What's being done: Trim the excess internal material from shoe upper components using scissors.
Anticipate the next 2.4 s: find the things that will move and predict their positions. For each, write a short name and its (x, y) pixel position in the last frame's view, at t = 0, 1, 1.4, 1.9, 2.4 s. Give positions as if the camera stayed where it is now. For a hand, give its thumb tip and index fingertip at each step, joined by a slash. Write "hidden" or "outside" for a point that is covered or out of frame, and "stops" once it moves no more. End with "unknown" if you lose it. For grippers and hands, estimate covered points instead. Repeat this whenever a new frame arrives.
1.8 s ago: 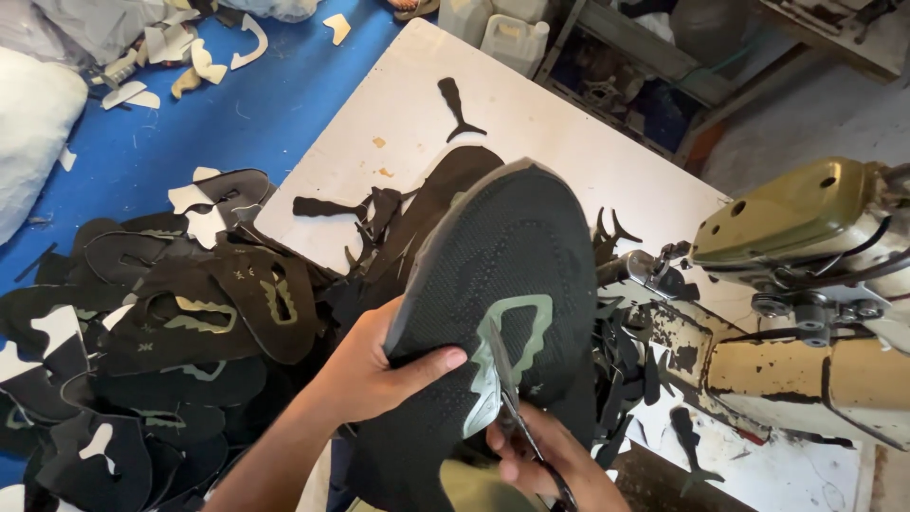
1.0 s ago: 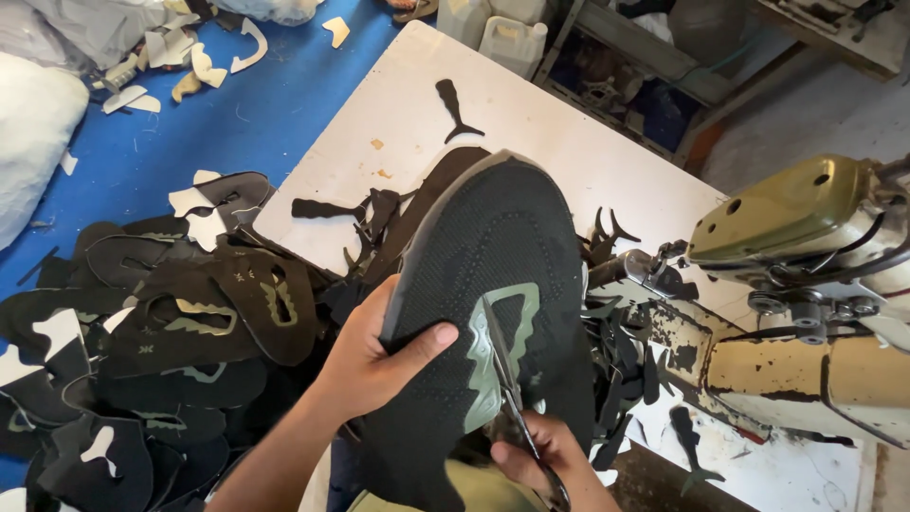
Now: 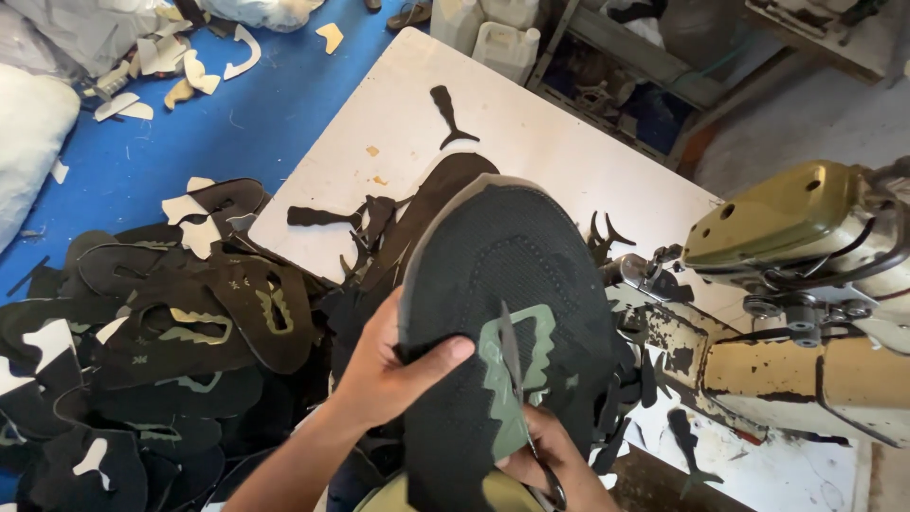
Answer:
black shoe upper with green trim: (500, 330) (501, 333) (509, 329) (524, 335) (510, 358)
metal scissors with black handles: (520, 401) (527, 386) (537, 373) (530, 358) (516, 394)
left hand: (463, 353)/(462, 301) (476, 346)/(477, 299) (470, 334)/(470, 288) (478, 361)/(482, 310) (454, 376)/(462, 338)
right hand: (498, 454)/(483, 412) (514, 436)/(494, 362) (542, 428)/(525, 368) (544, 397)/(516, 376) (520, 450)/(506, 378)

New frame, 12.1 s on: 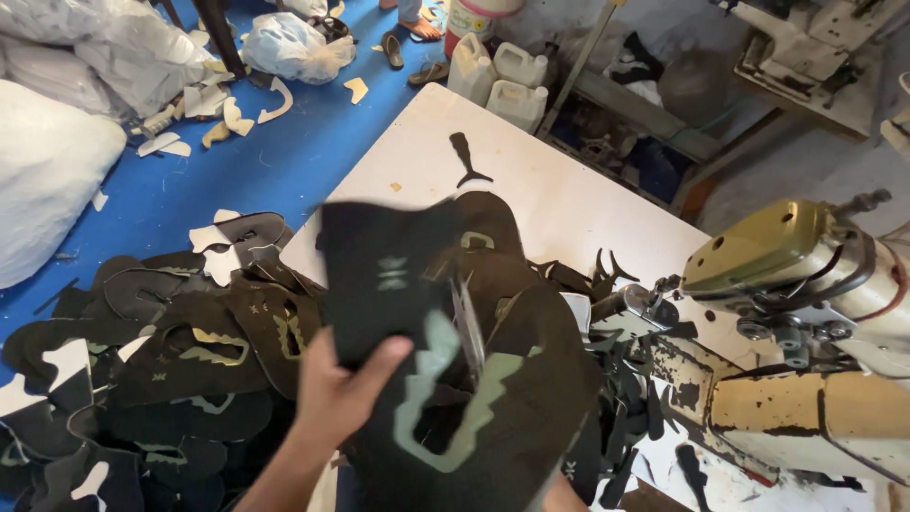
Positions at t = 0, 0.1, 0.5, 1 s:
black shoe upper with green trim: (448, 384) (384, 386) (299, 399) (374, 366)
metal scissors with black handles: hidden hidden (496, 386) (499, 415)
left hand: (396, 345)/(391, 327) (321, 351)/(316, 331) (240, 357)/(231, 327) (383, 337)/(377, 306)

